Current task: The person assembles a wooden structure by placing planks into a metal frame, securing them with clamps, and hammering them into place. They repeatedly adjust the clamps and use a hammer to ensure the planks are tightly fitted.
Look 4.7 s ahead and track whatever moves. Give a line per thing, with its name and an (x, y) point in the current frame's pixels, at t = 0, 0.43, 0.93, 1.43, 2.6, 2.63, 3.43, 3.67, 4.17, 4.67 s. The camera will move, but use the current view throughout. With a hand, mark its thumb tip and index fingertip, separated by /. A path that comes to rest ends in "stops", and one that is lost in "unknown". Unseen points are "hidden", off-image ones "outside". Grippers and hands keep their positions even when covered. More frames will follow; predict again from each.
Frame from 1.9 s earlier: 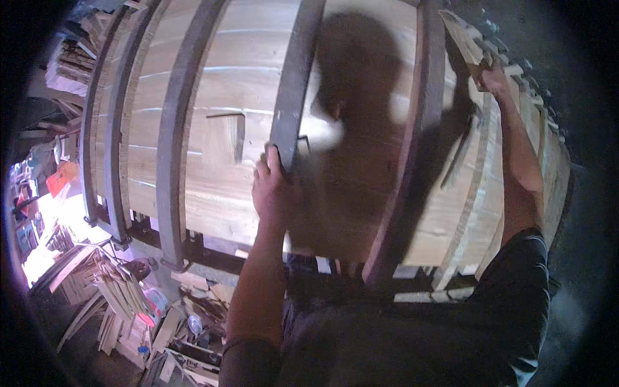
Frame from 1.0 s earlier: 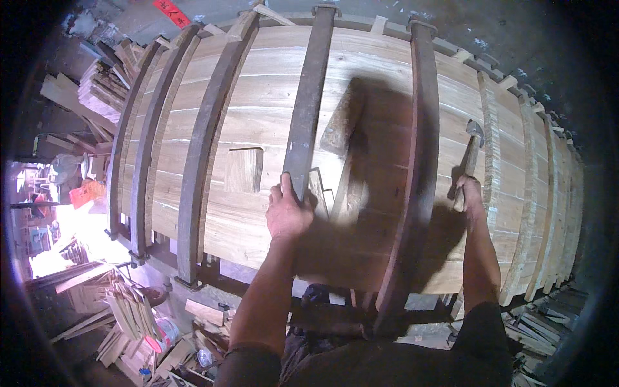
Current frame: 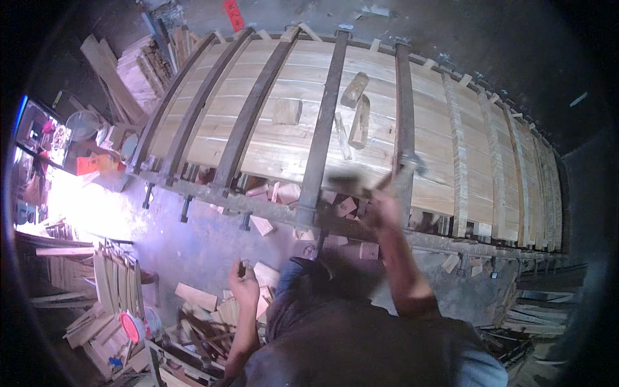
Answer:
hammer with wooden handle: (389, 182) (334, 174) (415, 188) (383, 175) (160, 150) (155, 150) (131, 141) (125, 137) (127, 138) (151, 112)
left hand: (250, 265)/(242, 257) (210, 290)/(210, 287) (170, 278)/(169, 272) (179, 285)/(179, 280) (109, 246)/(108, 242) (110, 241)/(109, 237) (108, 231)/(112, 233) (107, 192)/(110, 191) (107, 178)/(109, 177) (121, 152)/(122, 150)
right hand: (373, 195)/(372, 198) (320, 187)/(321, 187) (402, 194)/(400, 198) (365, 184)/(366, 186) (158, 148)/(158, 151) (154, 149)/(153, 152) (131, 143)/(131, 145) (126, 140)/(124, 141) (124, 147)/(124, 150) (142, 127)/(148, 127)

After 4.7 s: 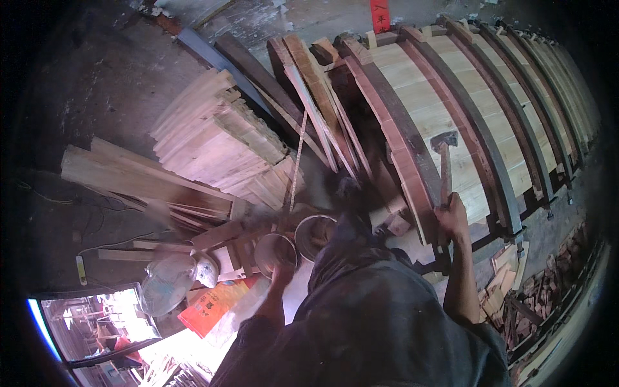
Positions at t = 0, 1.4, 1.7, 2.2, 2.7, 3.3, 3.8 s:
hammer with wooden handle: (446, 176) (449, 187) (446, 184) (440, 177) (443, 183) (440, 182) (487, 99)
long thin wooden stick: (299, 158) (283, 122) (281, 89) (294, 97) (295, 96) (296, 104) (299, 98)
left hand: (291, 270)/(288, 266) (284, 107)/(278, 104) (274, 72)/(270, 70) (289, 79)/(279, 74) (292, 82)/(271, 74) (282, 91)/(271, 85) (279, 119)/(270, 117)
right hand: (439, 207)/(447, 200) (449, 210)/(459, 203) (448, 211)/(455, 201) (433, 197)/(444, 199) (431, 209)/(442, 206) (438, 191)/(436, 191) (467, 97)/(467, 100)

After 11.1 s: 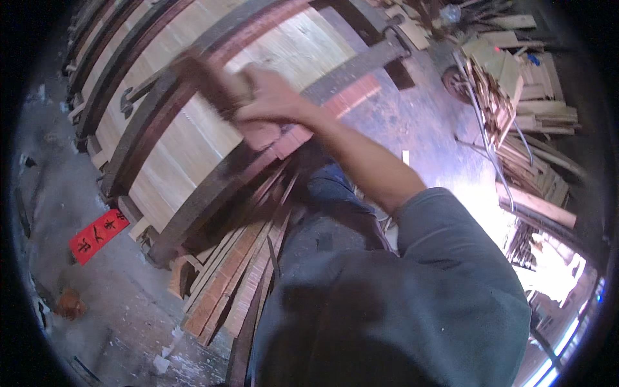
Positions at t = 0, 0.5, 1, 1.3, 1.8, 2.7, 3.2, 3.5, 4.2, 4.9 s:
dark metal clamp bar: (253, 153) (253, 153) (253, 153) (293, 117) (275, 133) (239, 164) (196, 212) (175, 264) outside (278, 345)
wooden wedge block: (224, 95) (388, 189) hidden hidden hidden hidden hidden hidden hidden hidden
right hand: (240, 117)/(243, 82) (397, 201)/(403, 192) (392, 126)/(388, 103) (360, 86)/(345, 61) (348, 82)/(333, 73) (377, 69)/(365, 57) (349, 81)/(344, 66) (342, 122)/(320, 105) (319, 289)/(291, 304) (333, 151)/(317, 155)

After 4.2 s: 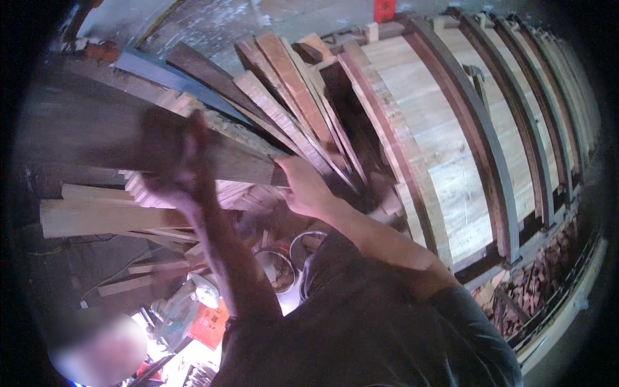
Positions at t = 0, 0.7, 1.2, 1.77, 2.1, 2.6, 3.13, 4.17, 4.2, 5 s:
dark metal clamp bar: (145, 135) (203, 120) (235, 115) stops
dark metal clamp bar: (481, 126) (481, 126) (481, 126) (460, 144) (461, 149) (463, 134) (465, 135) (495, 40) (496, 33) (239, 37)
left hand: (200, 117)/(155, 126) (219, 124)/(209, 129) (390, 153)/(369, 139) (384, 130)/(362, 114) (383, 129)/(360, 111) (398, 141)/(381, 122) (405, 144)/(388, 125) (423, 140)/(396, 128) (424, 137)/(396, 126) (246, 63)/(162, 67)
right hand: (284, 190)/(279, 158) (389, 229)/(388, 215) (470, 239)/(485, 228) (495, 216)/(508, 203) (492, 204)/(506, 192) (483, 155)/(493, 144) (485, 178)/(495, 169) (490, 115)/(498, 84) (489, 112)/(498, 81) (271, 181)/(274, 141)

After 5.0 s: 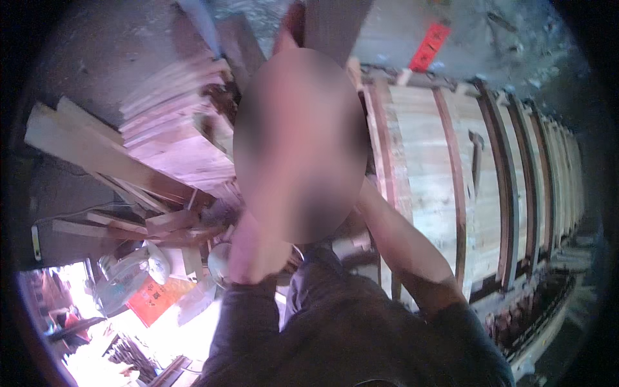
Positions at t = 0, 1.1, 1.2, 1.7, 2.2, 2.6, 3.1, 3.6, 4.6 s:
dark metal clamp bar: (334, 34) (271, 77) (268, 94) hidden hidden hidden hidden hidden hidden
dark metal clamp bar: (505, 179) (505, 179) (505, 179) (505, 179) (505, 179) (506, 220) (501, 216) (508, 214) (514, 206)
left hand: (355, 60)/(287, 18) (280, 69)/(255, 55) (272, 70)/(248, 56) (423, 152)/(415, 129) (463, 177)/(455, 160) (463, 178)/(454, 159) (458, 180)/(453, 162) (465, 182)/(458, 164) (467, 186)/(461, 167)
right hand: (302, 164)/(317, 132) (390, 246)/(394, 231) (390, 248)/(393, 234) (417, 290)/(425, 285) (480, 304)/(487, 302) (509, 261)/(517, 263) (513, 216)/(521, 219) (510, 244)/(517, 248) (467, 316)/(481, 309)

